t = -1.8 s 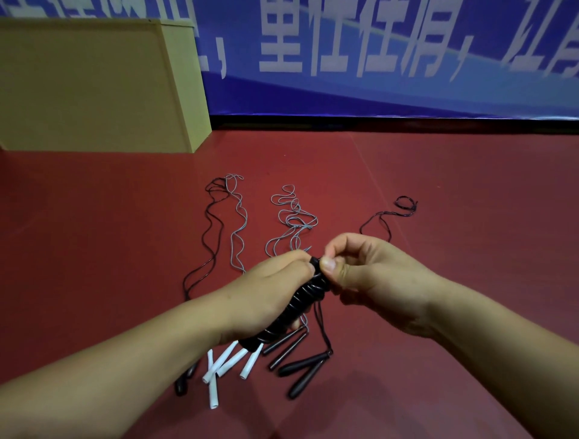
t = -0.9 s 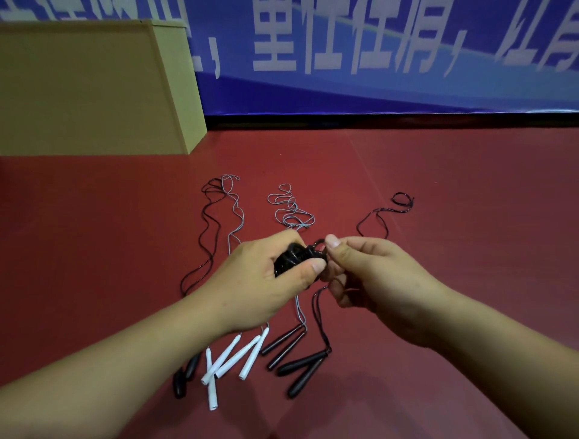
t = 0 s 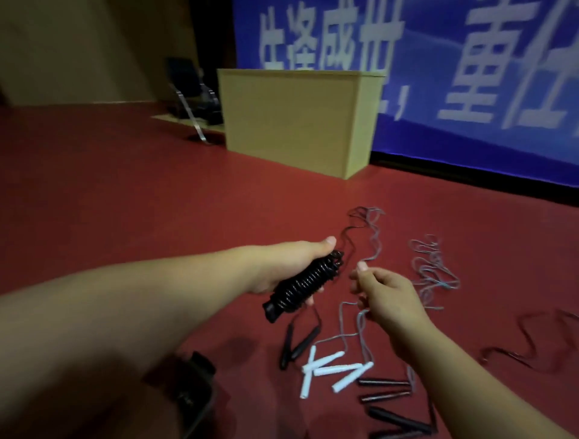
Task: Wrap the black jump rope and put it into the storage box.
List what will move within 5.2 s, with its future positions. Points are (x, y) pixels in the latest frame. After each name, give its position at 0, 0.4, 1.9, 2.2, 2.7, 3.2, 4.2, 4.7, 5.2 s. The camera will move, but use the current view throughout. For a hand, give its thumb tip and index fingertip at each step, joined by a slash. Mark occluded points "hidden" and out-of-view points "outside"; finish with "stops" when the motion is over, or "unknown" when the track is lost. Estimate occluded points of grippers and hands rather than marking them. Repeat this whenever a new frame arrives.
coiled black jump rope: (303, 285) (180, 375) hidden hidden hidden hidden hidden hidden hidden
black jump rope with thick handles: (398, 422) (398, 422) (398, 422) (398, 422) (407, 428) (462, 387) (535, 262) (458, 262) (426, 259)
left hand: (336, 237)/(329, 280) (189, 320)/(199, 354) (382, 332)/(361, 329) (457, 382)/(440, 382) outside/(394, 424) (448, 402)/(454, 397) (526, 280)/(507, 277) (474, 270)/(475, 274) (407, 276)/(404, 272)
right hand: (357, 261)/(348, 284) (224, 321)/(226, 343) (420, 381)/(423, 407) (470, 414)/outside (441, 423)/outside (509, 362)/(498, 407) (569, 280)/(550, 288) (479, 293)/(450, 295) (476, 353)/(480, 363)

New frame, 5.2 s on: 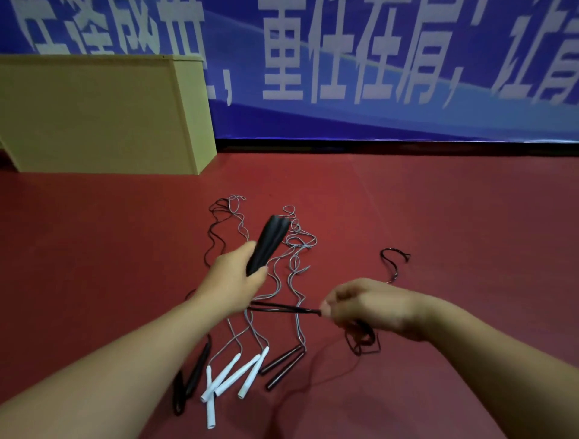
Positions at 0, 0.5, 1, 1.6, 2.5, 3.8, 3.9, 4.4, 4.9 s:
black jump rope with thick handles: (266, 249) (283, 312) (299, 309) (302, 316) (305, 311) (282, 266) (276, 269) (292, 299) (339, 330)
left hand: (262, 267)/(257, 265) (275, 329)/(279, 334) (302, 317)/(293, 328) (308, 325)/(305, 333) (316, 329)/(314, 333) (288, 273)/(289, 285) (280, 277)/(279, 287) (290, 312)/(283, 316) (331, 348)/(326, 346)
right hand: (325, 316)/(330, 322) (328, 289)/(348, 297) (347, 281)/(365, 293) (352, 288)/(367, 304) (355, 281)/(350, 289) (335, 312)/(332, 322) (335, 309)/(333, 318) (337, 285)/(339, 297) (352, 270)/(356, 270)

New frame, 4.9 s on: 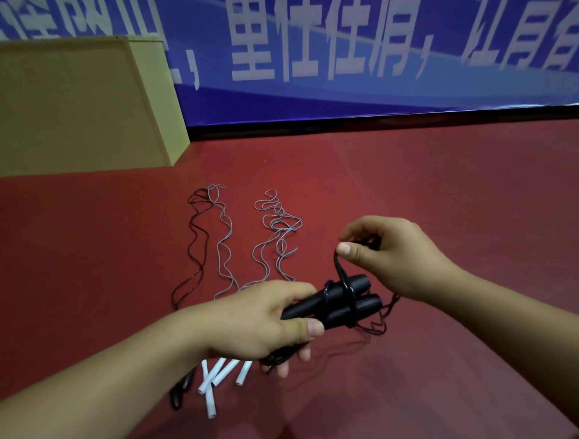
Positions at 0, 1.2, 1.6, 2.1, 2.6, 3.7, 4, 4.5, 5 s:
black jump rope with thick handles: (329, 306) (270, 250) (291, 284) (324, 317) (325, 275) (267, 247) (284, 269) (328, 313) (324, 261)
left hand: (323, 325)/(317, 323) (269, 264)/(270, 268) (285, 297)/(272, 307) (314, 326)/(296, 336) (314, 288)/(319, 301) (264, 260)/(263, 271) (284, 281)/(270, 290) (316, 329)/(295, 329) (327, 271)/(314, 300)
right hand: (337, 244)/(342, 243) (326, 261)/(336, 270) (321, 269)/(333, 279) (331, 271)/(343, 262) (343, 269)/(329, 274) (304, 283)/(311, 298) (310, 263)/(314, 275) (329, 271)/(341, 262) (332, 266)/(331, 279)

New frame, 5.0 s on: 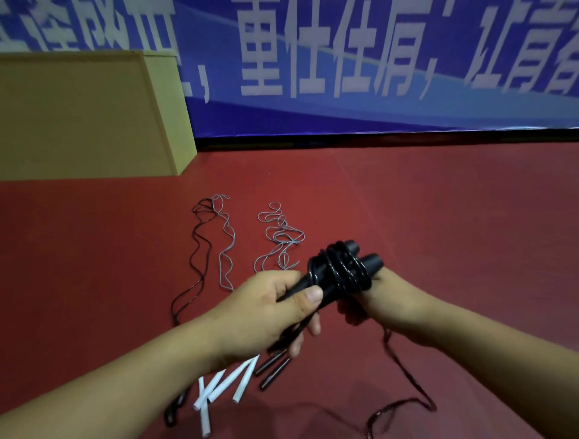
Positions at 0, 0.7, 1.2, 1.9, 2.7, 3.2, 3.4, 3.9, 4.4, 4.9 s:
black jump rope with thick handles: (327, 279) (287, 263) (262, 250) (318, 323) (301, 331) (332, 326) (328, 309) (318, 280) (296, 259) (281, 254)
left hand: (330, 289)/(316, 319) (284, 283)/(285, 274) (261, 268)/(259, 263) (305, 338)/(296, 330) (291, 343)/(280, 345) (312, 341)/(316, 335) (310, 326)/(317, 327) (310, 302)/(320, 295) (284, 284)/(290, 269) (272, 273)/(264, 264)
right hand: (334, 283)/(334, 296) (304, 304)/(301, 302) (302, 307)/(303, 315) (321, 288)/(323, 298) (321, 290)/(313, 287) (330, 278)/(328, 278) (334, 259)/(333, 263) (323, 292)/(315, 298) (300, 304)/(298, 309) (304, 306)/(303, 322)

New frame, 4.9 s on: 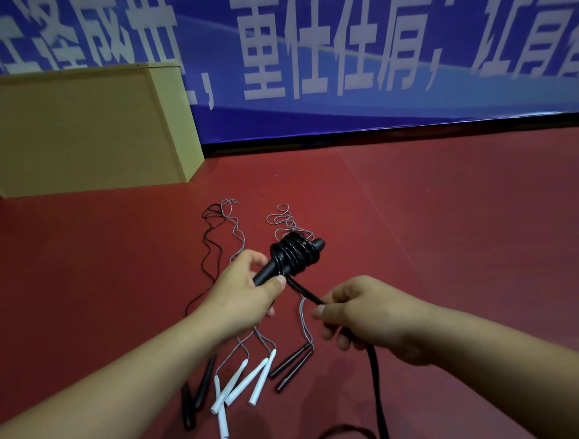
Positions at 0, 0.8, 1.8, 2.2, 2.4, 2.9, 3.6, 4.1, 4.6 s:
black jump rope with thick handles: (289, 257) (331, 327) (301, 250) (285, 263) (286, 262) (292, 268) (315, 307) (347, 319) (332, 254)
left hand: (281, 276)/(273, 267) (311, 342)/(312, 331) (298, 273)/(303, 270) (281, 279)/(283, 278) (280, 279)/(279, 279) (282, 283)/(271, 282) (300, 318)/(290, 309) (322, 331)/(320, 323) (316, 277)/(326, 273)
right hand: (314, 309)/(315, 325) (330, 281)/(345, 301) (310, 288)/(316, 310) (305, 307)/(315, 320) (306, 309)/(316, 324) (321, 307)/(330, 327) (329, 280)/(334, 298) (347, 256)/(349, 264) (325, 287)/(338, 301)

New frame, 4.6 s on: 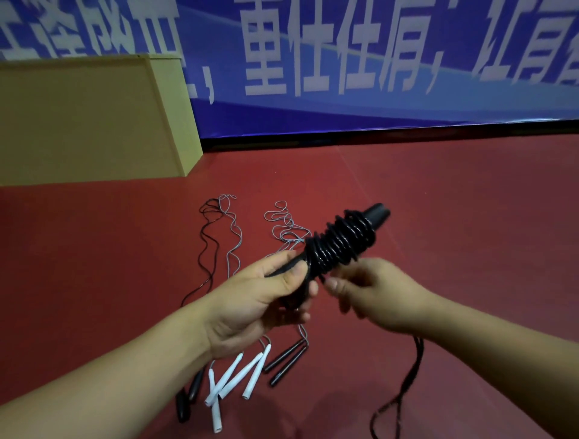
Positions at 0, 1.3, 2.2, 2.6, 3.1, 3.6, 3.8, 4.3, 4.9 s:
black jump rope with thick handles: (331, 248) (287, 275) (360, 334) (338, 262) (297, 260) (292, 274) (296, 284) (325, 337) (360, 319)
left hand: (315, 269)/(325, 266) (277, 287)/(264, 288) (327, 336)/(320, 333) (313, 285)/(323, 287) (283, 271)/(280, 284) (278, 281)/(266, 290) (281, 288)/(267, 293) (304, 332)/(295, 330) (315, 307)/(322, 308)
right hand: (323, 281)/(335, 294) (311, 274)/(303, 283) (343, 276)/(349, 269) (331, 287)/(338, 297) (302, 310)/(305, 318) (313, 304)/(355, 315) (314, 293)/(353, 308) (323, 287)/(330, 284) (334, 306)/(341, 314)

